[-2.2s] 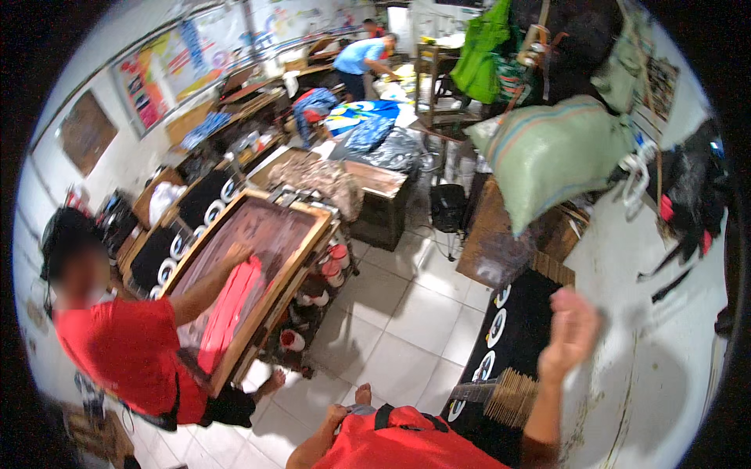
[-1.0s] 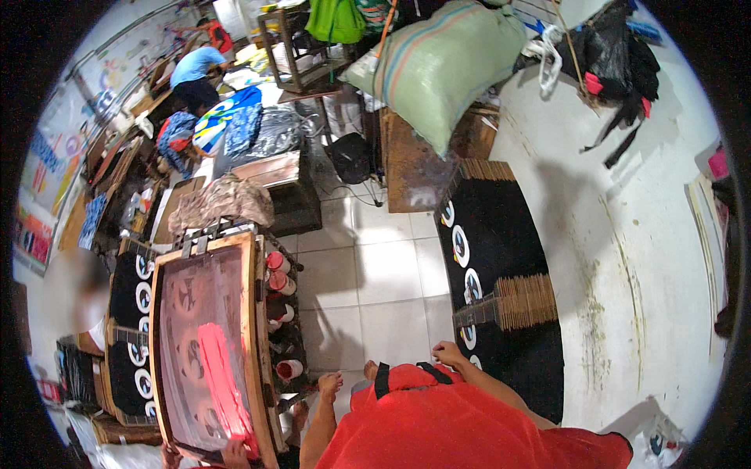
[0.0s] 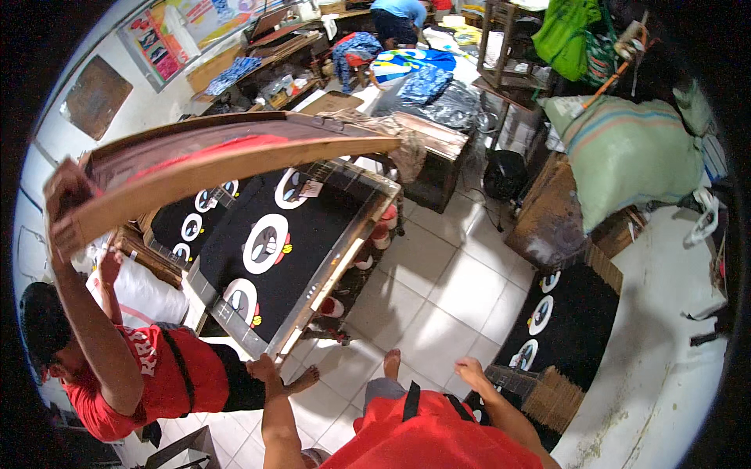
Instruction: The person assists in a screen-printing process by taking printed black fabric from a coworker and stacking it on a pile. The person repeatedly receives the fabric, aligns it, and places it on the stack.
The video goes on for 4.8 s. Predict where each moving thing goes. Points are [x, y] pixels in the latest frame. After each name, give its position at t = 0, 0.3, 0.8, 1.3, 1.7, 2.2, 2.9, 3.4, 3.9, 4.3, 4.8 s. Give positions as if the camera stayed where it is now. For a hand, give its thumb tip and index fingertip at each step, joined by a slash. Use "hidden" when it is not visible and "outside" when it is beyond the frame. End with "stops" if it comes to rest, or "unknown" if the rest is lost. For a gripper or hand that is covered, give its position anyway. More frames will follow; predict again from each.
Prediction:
board with black cat-print fabric: [276, 246] [276, 247] [279, 247] [410, 320] [512, 295] [554, 290] [528, 322] [505, 320] [525, 334] [543, 317] [548, 306]
left hand: [266, 354]/[261, 357] [251, 355]/[252, 356] [246, 370]/[251, 370] [286, 357]/[276, 349] [448, 208]/[433, 194] [577, 117]/[555, 117] [578, 340]/[587, 305] [523, 304]/[535, 282] [378, 357]/[372, 347] [421, 358]/[416, 359] [409, 346]/[404, 347]
right hand: [454, 368]/[455, 367] [359, 303]/[363, 301] [330, 274]/[330, 272] [471, 399]/[476, 392] [530, 436]/[540, 421] [519, 433]/[537, 416] [549, 412]/[569, 401] [521, 343]/[531, 340] [535, 348]/[541, 347] [551, 333]/[556, 333] [551, 322]/[553, 323]

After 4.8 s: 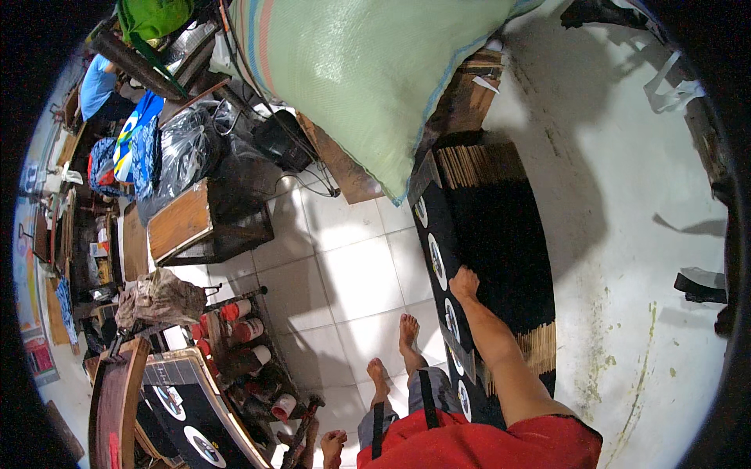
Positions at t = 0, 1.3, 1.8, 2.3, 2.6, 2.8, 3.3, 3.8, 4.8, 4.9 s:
left hand: [342, 432]/[341, 433] [348, 416]/[348, 416] [341, 423]/[344, 422] [334, 399]/[334, 396] [333, 403]/[333, 401] [332, 414]/[333, 415] [346, 396]/[345, 395] [347, 429]/[347, 425] [378, 440]/[376, 437] [377, 437]/[375, 433]
right hand: [457, 278]/[461, 273] [474, 315]/[488, 305] [588, 421]/[585, 413] unknown

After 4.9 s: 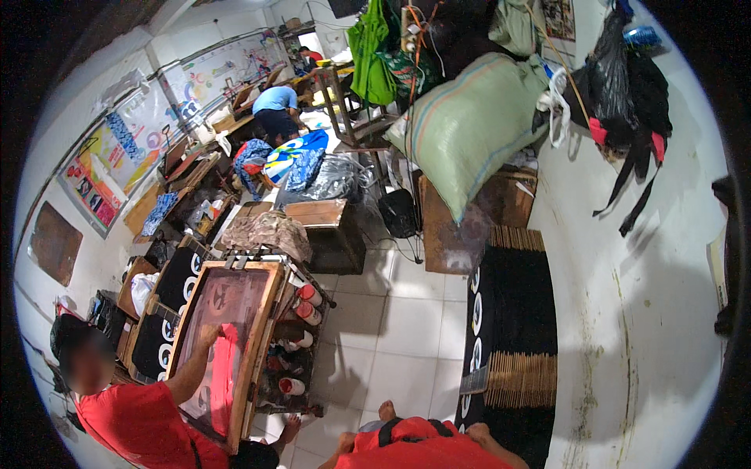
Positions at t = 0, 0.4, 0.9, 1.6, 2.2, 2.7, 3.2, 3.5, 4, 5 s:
left hand: [362, 437]/[361, 435] [371, 424]/[370, 422] [366, 429]/[368, 425] [364, 446]/[359, 445] [368, 436]/[365, 436] [369, 438]/[366, 437] [367, 436]/[365, 436] [366, 441]/[363, 441] stops
right hand: [467, 433]/[467, 435] [464, 417]/[463, 420] [459, 418]/[460, 421] [454, 419]/[453, 419] [465, 431]/[466, 429] [459, 425]/[459, 423] [461, 425]/[463, 423] [458, 423]/[458, 424] [454, 419]/[455, 421] [451, 421]/[453, 421]

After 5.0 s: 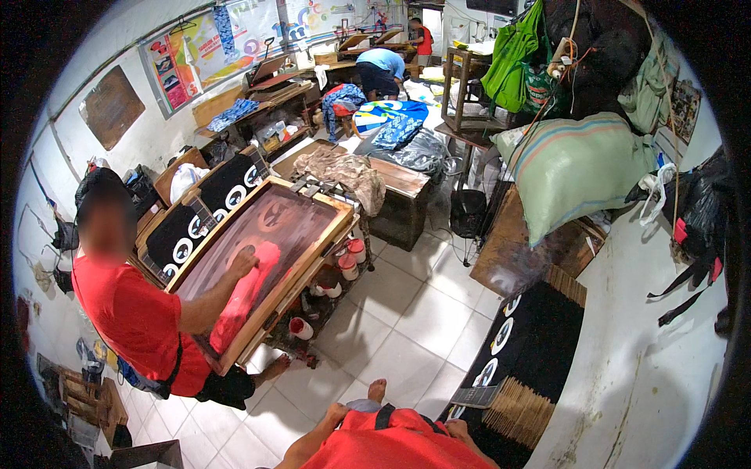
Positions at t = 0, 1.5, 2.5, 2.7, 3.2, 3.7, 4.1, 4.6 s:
left hand: [352, 413]/[347, 414] [338, 414]/[337, 416] [331, 370]/[333, 372] [337, 386]/[336, 389] [340, 398]/[337, 395] [343, 392]/[342, 393] [341, 394]/[337, 394] [326, 388]/[327, 394]
right hand: [443, 424]/[443, 425] [439, 424]/[438, 424] [420, 419]/[420, 421] [425, 424]/[424, 424] [433, 410]/[431, 410] [433, 416]/[433, 416] [433, 405]/[432, 405] [431, 404]/[428, 404]

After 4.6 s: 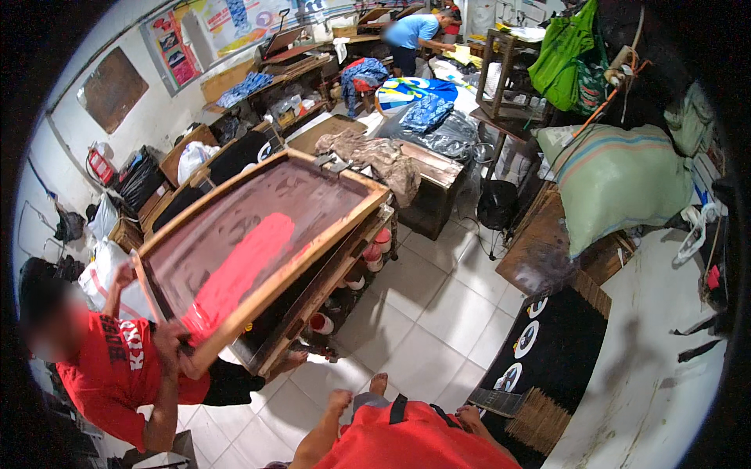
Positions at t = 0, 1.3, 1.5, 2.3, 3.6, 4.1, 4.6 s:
board with black cat-print fabric: [279, 319] [341, 324] [400, 355] [562, 392] [449, 430] [441, 453] [443, 454]
left hand: [351, 392]/[351, 397] [247, 411]/[242, 412] [269, 428]/[262, 425] [588, 163]/[547, 149] [416, 429]/[434, 419] [321, 409]/[323, 396] [334, 410]/[335, 398]
right hand: [457, 411]/[454, 410] [400, 389]/[403, 380] [453, 439]/[460, 428] outside [433, 456]/[440, 456] outside outside

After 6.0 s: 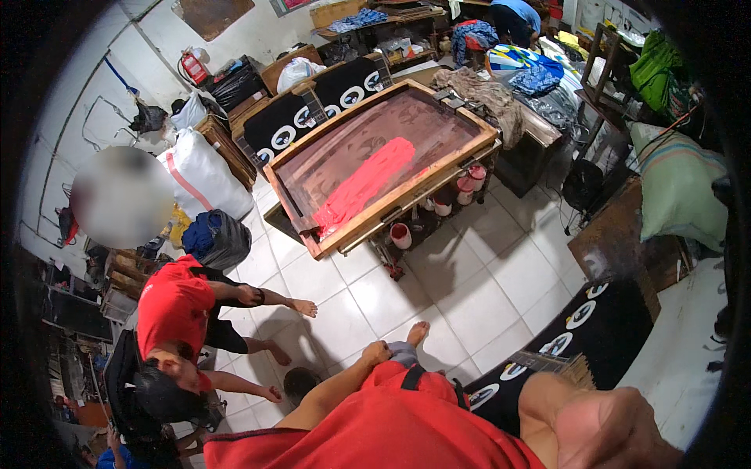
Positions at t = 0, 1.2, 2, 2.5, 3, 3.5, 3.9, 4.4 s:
left hand: [392, 353]/[386, 352] [368, 377]/[363, 380] [306, 418]/[310, 419] [242, 383]/[246, 385] [204, 300]/[207, 302] [190, 224]/[189, 226] [224, 197]/[222, 200] [265, 135]/[264, 137]

